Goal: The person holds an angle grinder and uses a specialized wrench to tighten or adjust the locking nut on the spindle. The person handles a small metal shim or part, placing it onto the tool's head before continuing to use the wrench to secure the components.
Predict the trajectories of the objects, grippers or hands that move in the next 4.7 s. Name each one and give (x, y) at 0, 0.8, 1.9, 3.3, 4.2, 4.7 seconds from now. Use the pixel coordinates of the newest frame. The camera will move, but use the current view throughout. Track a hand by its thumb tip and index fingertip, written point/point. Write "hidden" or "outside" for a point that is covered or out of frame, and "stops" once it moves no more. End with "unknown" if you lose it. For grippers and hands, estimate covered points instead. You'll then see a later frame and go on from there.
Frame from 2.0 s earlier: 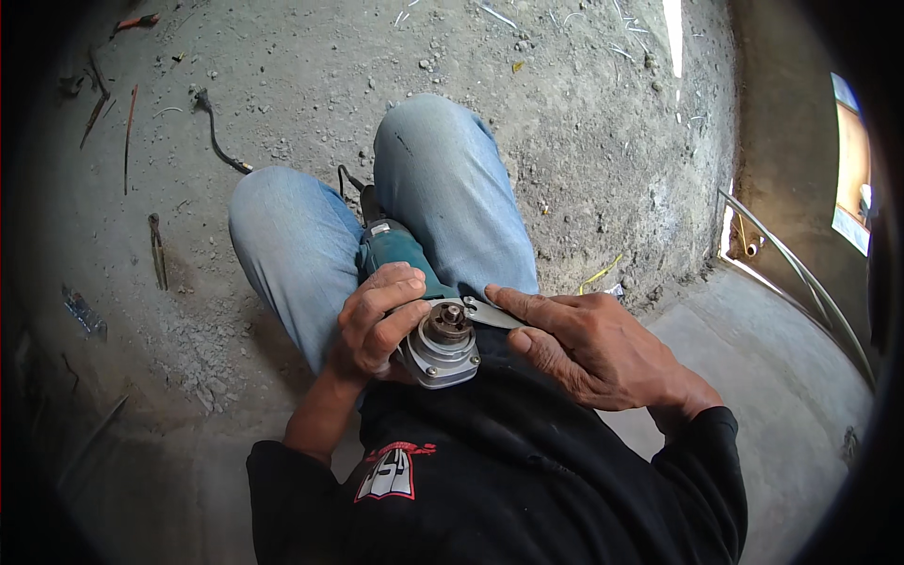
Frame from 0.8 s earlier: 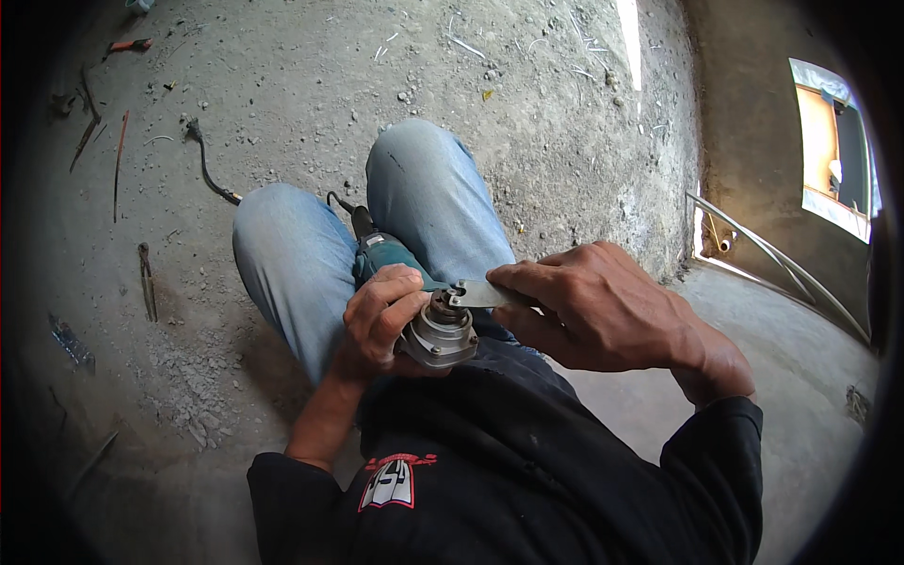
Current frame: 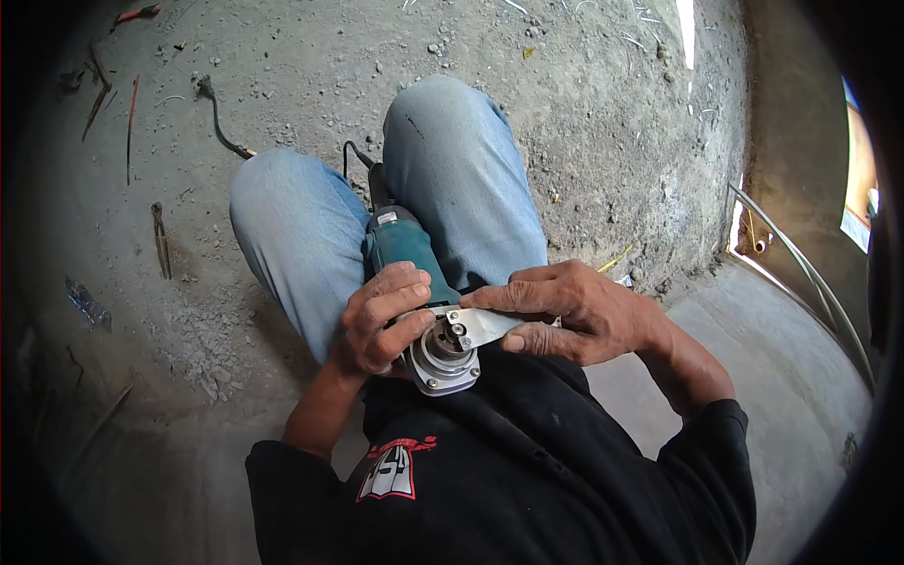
teal angle grinder with silver head: (417, 290) (418, 287) (415, 291) (381, 282) (351, 198) (325, 232)
flat metal pin wrench: (494, 325) (492, 312) (490, 317) (408, 244) (410, 160) (378, 182)
left hand: (446, 332)/(428, 313) (449, 335)/(429, 308) (450, 353)/(427, 306) (413, 332)/(370, 260) (302, 236)/(363, 149) (274, 280)/(323, 162)
right hand: (511, 347)/(473, 304) (501, 319)/(467, 291) (501, 322)/(473, 296) (424, 243)/(376, 226) (426, 154)/(386, 148) (384, 182)/(349, 161)

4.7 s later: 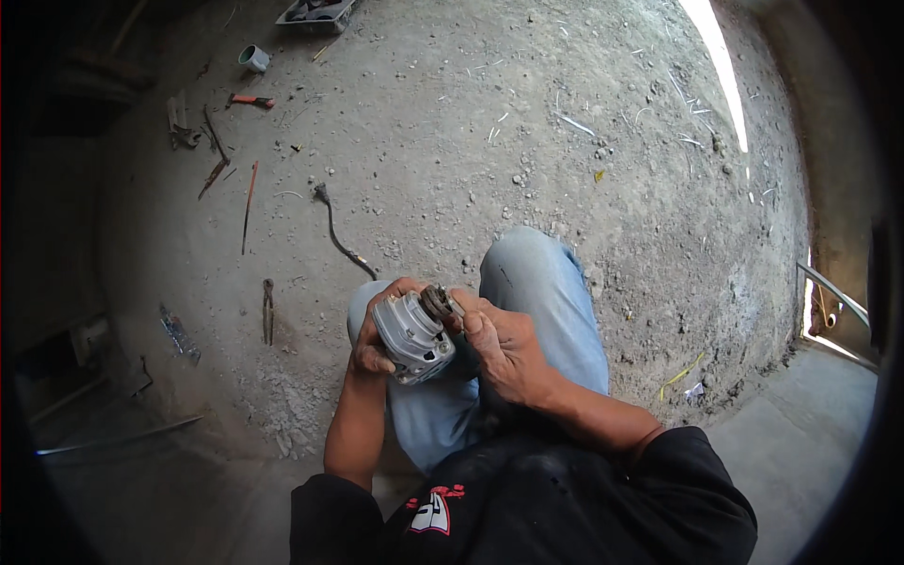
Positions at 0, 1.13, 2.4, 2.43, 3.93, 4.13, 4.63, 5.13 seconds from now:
teal angle grinder with silver head: (424, 346) (410, 364) (416, 377) (417, 377) (529, 391) (530, 387) (524, 372) (489, 387)
flat metal pin wrench: (463, 316) (451, 341) (447, 341) (447, 340) hidden hidden hidden (455, 343)
left hand: (384, 372)/(425, 294) (397, 375)/(410, 305) (412, 344)/(413, 330) (410, 345)/(413, 330) (540, 439)/(533, 364) (547, 431)/(538, 354) (545, 413)/(530, 341) (504, 432)/(488, 359)
right hand: (467, 318)/(444, 298) (452, 355)/(436, 315) (454, 352)/(419, 317) (453, 351)/(417, 316) (497, 340)/(483, 305) (503, 330)/(494, 300) (457, 299)/(492, 305) (383, 296)/(398, 313)

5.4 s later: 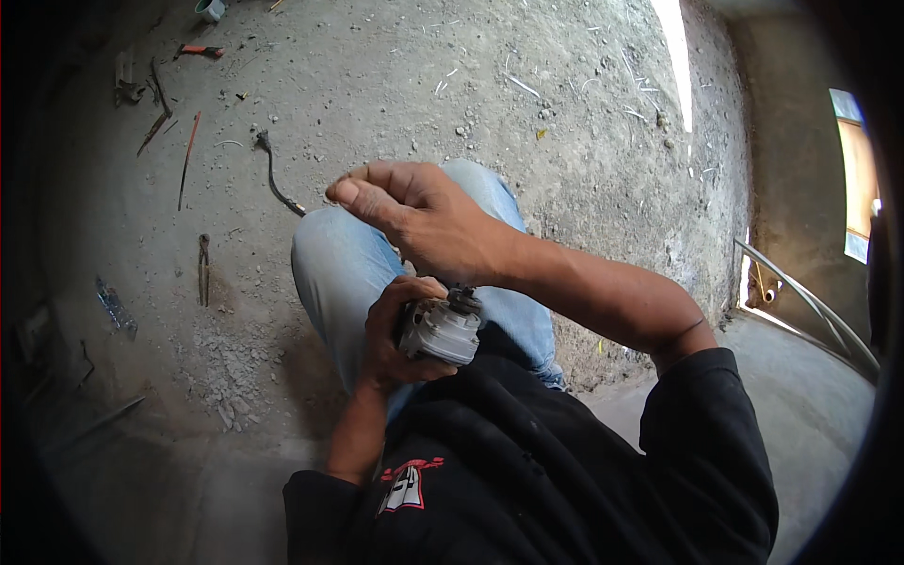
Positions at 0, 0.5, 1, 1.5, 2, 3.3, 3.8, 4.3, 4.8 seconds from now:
teal angle grinder with silver head: (441, 322) (426, 330) (404, 337) (382, 329) (364, 347) (365, 360) stops
flat metal pin wrench: (425, 269) (443, 283) (446, 303) (445, 265) (396, 297) (396, 359) (400, 366) (397, 376) (404, 387)
left hand: (455, 369)/(434, 293) (445, 384)/(405, 304) (439, 365)/(370, 304) (412, 355)/(346, 305) (381, 379)/(315, 331) (377, 416)/(332, 376) (380, 422)/(336, 380) (379, 420)/(337, 383) (378, 422)/(336, 388)
right hand: (342, 193)/(341, 212) (435, 228)/(408, 249) (447, 222)/(408, 239) (480, 177)/(423, 183) (473, 204)/(420, 205) (453, 346)/(439, 338) (446, 348)/(432, 336) (437, 368)/(423, 353) (436, 389)/(403, 374)

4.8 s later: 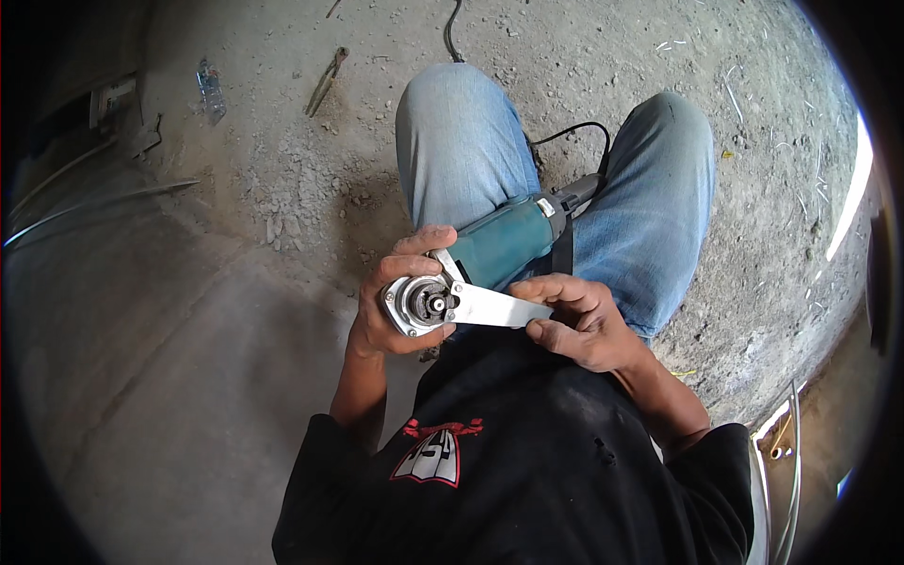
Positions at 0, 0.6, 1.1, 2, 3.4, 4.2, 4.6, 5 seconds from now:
teal angle grinder with silver head: (477, 257) (483, 260) (491, 261) (501, 270) (586, 228) (572, 210) (575, 206) (561, 208)
flat metal pin wrench: (506, 309) (502, 329) (505, 339) (515, 332) (633, 238) (626, 212) (627, 204) (620, 203)
left hand: (446, 328)/(431, 268) (455, 328)/(433, 273) (465, 332)/(448, 279) (483, 333)/(466, 283) (576, 274)/(609, 186) (530, 270)/(594, 161) (548, 273)/(582, 161) (534, 262)/(571, 159)
right hand: (535, 332)/(516, 296) (533, 360)/(509, 316) (535, 368)/(516, 325) (530, 348)/(510, 314) (635, 256)/(630, 230) (630, 231)/(626, 200) (630, 228)/(620, 192) (627, 220)/(618, 189)

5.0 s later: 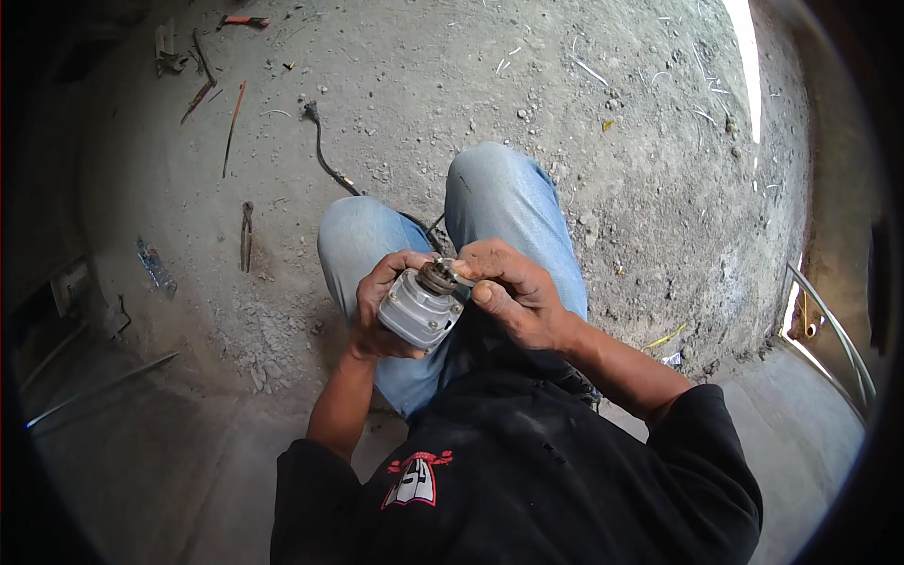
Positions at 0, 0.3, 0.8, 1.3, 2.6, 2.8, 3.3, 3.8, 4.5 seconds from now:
teal angle grinder with silver head: (427, 305) (418, 316) (424, 337) (424, 346) (438, 343) (436, 342) (429, 337) (424, 340) (424, 344)
flat metal pin wrench: (466, 280) (450, 285) (447, 298) (446, 313) (474, 319) (472, 316) (445, 317) stops
left hand: (417, 360)/(425, 256) (416, 369)/(419, 270) (434, 320)/(423, 301) (435, 329)/(423, 305) (450, 389)/(463, 304) (446, 396)/(456, 303) (436, 395)/(444, 299) (437, 382)/(433, 302) (435, 338)/(432, 300)
right hand: (478, 290)/(461, 269) (463, 293)/(443, 279) (444, 294)/(445, 287) (433, 302)/(451, 294) (463, 308)/(489, 269) (462, 301)/(479, 284) (453, 356)/(451, 302) (438, 374)/(430, 307) (441, 380)/(433, 306)

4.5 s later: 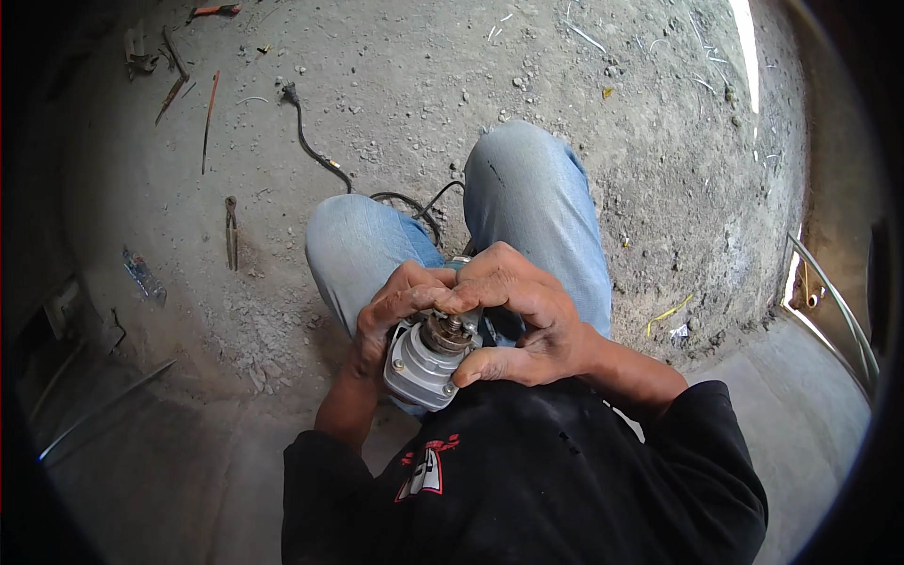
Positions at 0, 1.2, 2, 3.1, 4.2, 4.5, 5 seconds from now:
teal angle grinder with silver head: (435, 345) (412, 334) (389, 323) (412, 330) (438, 344) (442, 344) (454, 351)
flat metal pin wrench: (463, 314) (439, 287) (408, 269) (433, 280) (460, 297) (461, 296) (478, 293)
left hand: (447, 335)/(442, 293) (391, 355)/(400, 262) (365, 391)/(366, 255) (413, 379)/(393, 277) (443, 334)/(427, 304) (422, 327)/(428, 301) (459, 338)/(453, 298)
right hand: (461, 389)/(447, 305) (466, 301)/(442, 268) (463, 295)/(394, 251) (488, 284)/(419, 265) (512, 277)/(442, 279) (506, 279)/(438, 275) (500, 277)/(441, 272)

